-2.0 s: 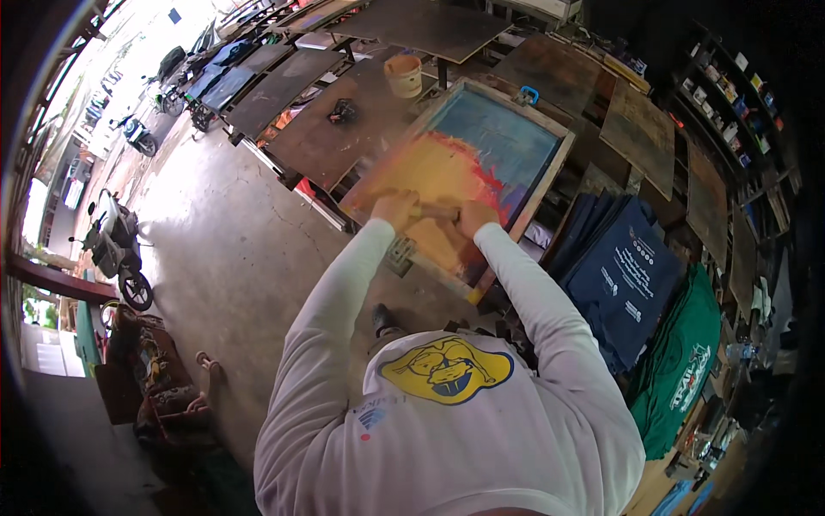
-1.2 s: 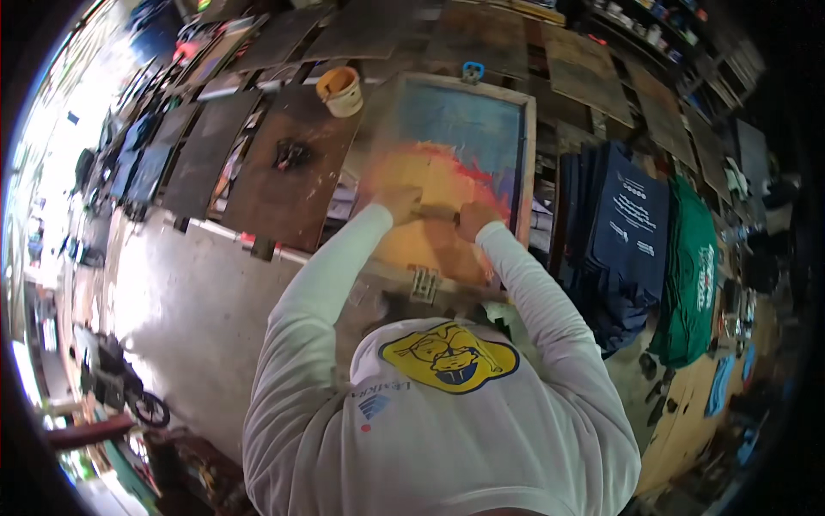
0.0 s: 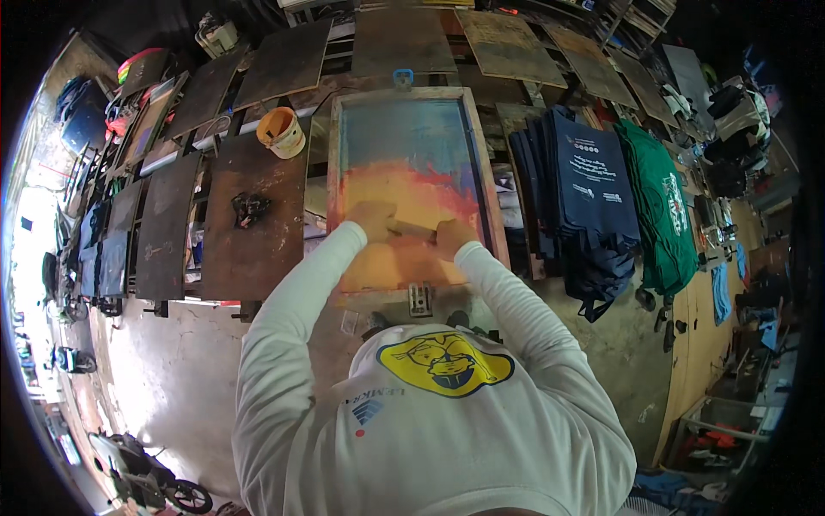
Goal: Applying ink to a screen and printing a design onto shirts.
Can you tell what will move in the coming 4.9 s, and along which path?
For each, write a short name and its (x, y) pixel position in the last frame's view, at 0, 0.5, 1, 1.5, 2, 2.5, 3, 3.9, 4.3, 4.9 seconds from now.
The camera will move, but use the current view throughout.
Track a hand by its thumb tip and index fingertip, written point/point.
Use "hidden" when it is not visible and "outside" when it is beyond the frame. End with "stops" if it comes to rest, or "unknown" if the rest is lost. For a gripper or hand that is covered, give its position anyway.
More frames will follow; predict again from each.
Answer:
wooden squeegee: (412, 231) (405, 248) (434, 235) (414, 244) (367, 249) (384, 246) (382, 231) (378, 243) (381, 210) (387, 247)
left hand: (396, 235)/(388, 219) (387, 246)/(385, 231) (417, 231)/(415, 216) (401, 228)/(408, 217) (360, 232)/(368, 227) (372, 226)/(383, 220) (363, 232)/(361, 217) (366, 259)/(355, 243) (369, 223)/(360, 205) (367, 257)/(361, 237)
right hand: (426, 243)/(441, 240) (418, 259)/(431, 260) (440, 257)/(449, 263) (408, 259)/(424, 273) (358, 265)/(374, 276) (376, 265)/(391, 276) (391, 246)/(407, 243) (397, 255)/(406, 239) (401, 227)/(408, 211) (406, 251)/(412, 242)

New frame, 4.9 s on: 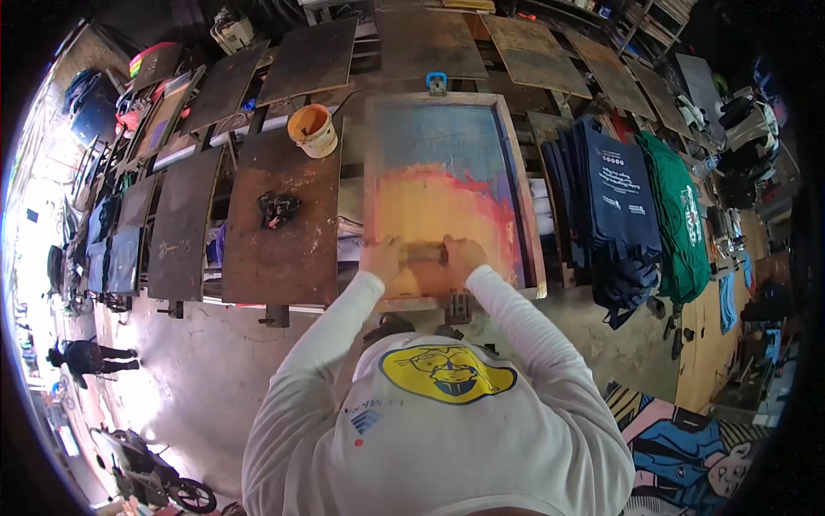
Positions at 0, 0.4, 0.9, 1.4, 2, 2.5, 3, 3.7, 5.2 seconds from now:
wooden squeegee: (424, 253) (424, 251) (422, 194) (420, 212) (423, 274) (426, 242) (421, 173) (424, 227) (413, 183)
left hand: (403, 262)/(398, 242) (406, 263)/(400, 248) (407, 204)/(398, 193) (400, 221)/(397, 206) (406, 279)/(398, 265) (407, 255)/(399, 238) (408, 186)/(396, 174) (402, 229)/(397, 217) (405, 195)/(390, 181)
right hand: (443, 258)/(449, 248) (442, 258)/(452, 249) (436, 199)/(445, 192) (438, 215)/(446, 207) (436, 281)/(450, 266) (447, 250)/(453, 243) (441, 175)/(444, 175) (445, 228)/(449, 220) (432, 189)/(436, 182)

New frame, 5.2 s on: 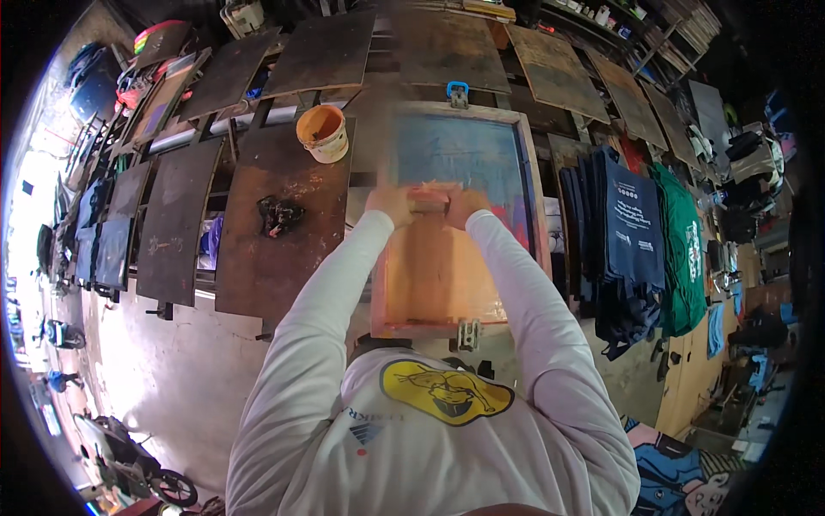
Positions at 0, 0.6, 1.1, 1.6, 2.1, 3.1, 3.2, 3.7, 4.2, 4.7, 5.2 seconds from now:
wooden squeegee: (428, 201) (431, 291) (449, 255) (465, 236) (469, 262) (472, 272) (497, 272) (434, 264) (452, 227) (436, 294) (433, 287)
left hand: (419, 214)/(403, 197) (412, 301)/(403, 285) (432, 271)/(423, 248) (443, 234)/(450, 215) (455, 243)/(457, 229) (467, 257)/(477, 255) (491, 258)/(500, 258) (427, 251)/(436, 251) (434, 217)/(441, 207) (416, 297)/(418, 284) (417, 293)/(416, 281)
right hand: (447, 210)/(452, 202) (457, 299)/(459, 282) (471, 265)/(474, 258) (483, 241)/(488, 238) (465, 279)/(478, 286) (459, 284)/(467, 295) (481, 284)/(489, 293) (428, 281)/(434, 287) (464, 244)/(469, 241) (454, 309)/(461, 302) (456, 298)/(460, 288)

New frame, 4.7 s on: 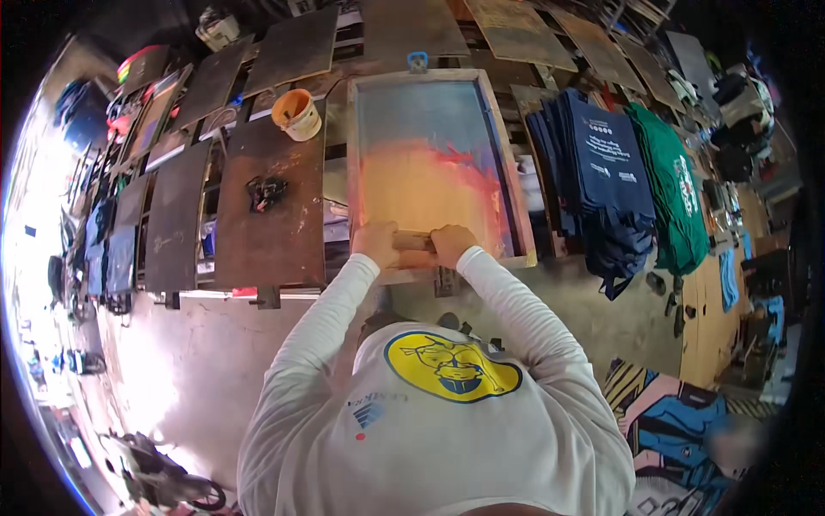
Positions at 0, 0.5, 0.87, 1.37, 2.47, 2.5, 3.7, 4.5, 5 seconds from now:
wooden squeegee: (412, 241) (408, 234) (411, 235) (409, 212) (445, 167) (450, 167) (469, 205) (401, 194) (411, 250)
left hand: (393, 246)/(394, 233) (394, 241)/(392, 231) (388, 234)/(388, 221) (397, 215)/(386, 200) (428, 178)/(417, 163) (435, 171)/(424, 155) (454, 205)/(455, 187) (389, 193)/(378, 182) (397, 261)/(382, 246)
right hand: (433, 254)/(439, 247) (432, 242)/(436, 234) (437, 238)/(441, 231) (432, 212)/(437, 206) (462, 185)/(470, 183) (466, 179)/(474, 177) (468, 231)/(475, 237) (422, 198)/(429, 193) (435, 256)/(438, 249)

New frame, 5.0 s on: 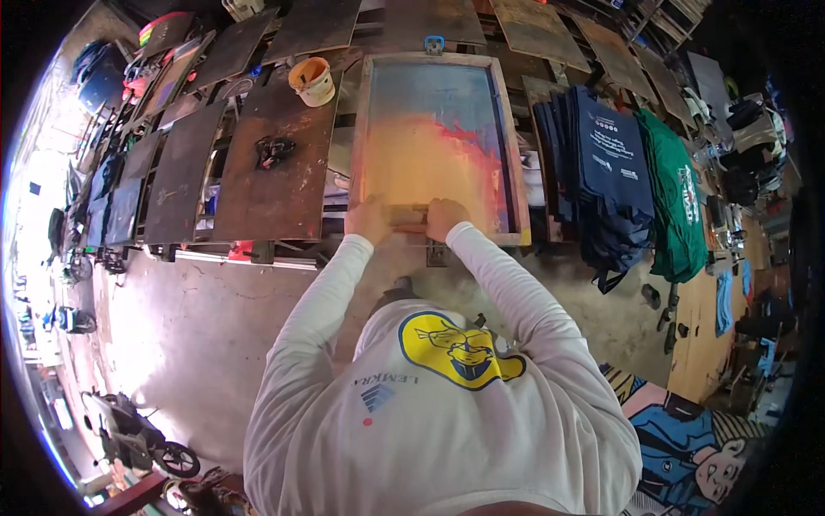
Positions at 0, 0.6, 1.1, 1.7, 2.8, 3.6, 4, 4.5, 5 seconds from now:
wooden squeegee: (407, 217) (406, 198) (413, 146) (409, 213) (420, 137) (416, 202) (452, 147) (419, 188) (436, 204)
left hand: (393, 226)/(380, 209) (401, 204)/(391, 190) (404, 157)/(398, 136) (393, 216)/(385, 201) (407, 145)/(399, 131) (402, 215)/(392, 200) (440, 153)/(426, 144) (407, 179)/(408, 166) (418, 192)/(416, 182)
right hand: (431, 225)/(435, 219) (424, 211)/(436, 198) (423, 161)/(437, 150) (427, 218)/(437, 209) (434, 142)/(443, 137) (436, 210)/(447, 198) (466, 151)/(473, 146) (425, 208)/(436, 215) (447, 218)/(466, 213)

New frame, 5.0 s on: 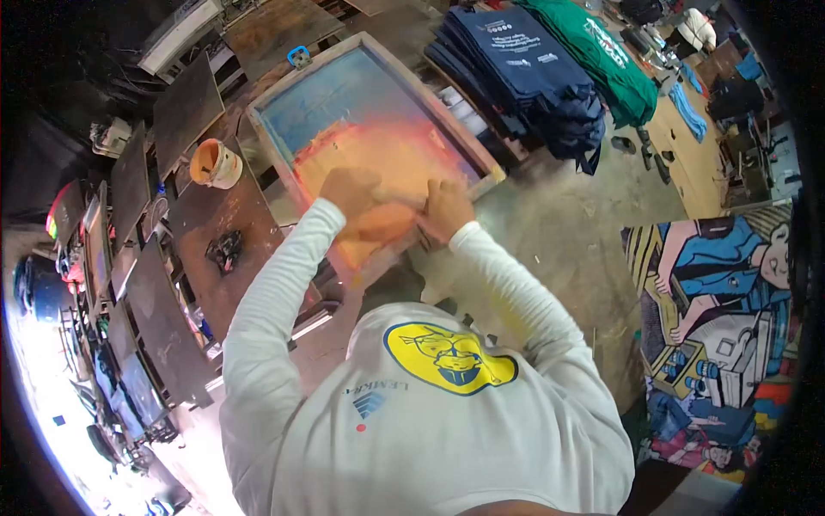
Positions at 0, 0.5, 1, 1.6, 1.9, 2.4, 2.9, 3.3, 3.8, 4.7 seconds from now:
wooden squeegee: (401, 199) (426, 152) (371, 198) (424, 159) (380, 186) (422, 159) (355, 193) (353, 173) (360, 199) (353, 189)
left hand: (378, 200)/(370, 192) (407, 140)/(408, 128) (364, 187)/(369, 180) (415, 149)/(419, 147) (370, 181)/(378, 175) (414, 149)/(419, 147) (349, 191)/(353, 182) (333, 177)/(335, 169) (350, 218)/(345, 202) (340, 207)/(336, 196)
right hand: (418, 205)/(432, 189) (434, 168)/(439, 167) (375, 220)/(381, 217) (418, 178)/(423, 179) (377, 205)/(388, 205) (415, 177)/(424, 177) (357, 214)/(368, 208) (368, 184)/(373, 177) (387, 196)/(385, 193) (374, 184)/(371, 181)

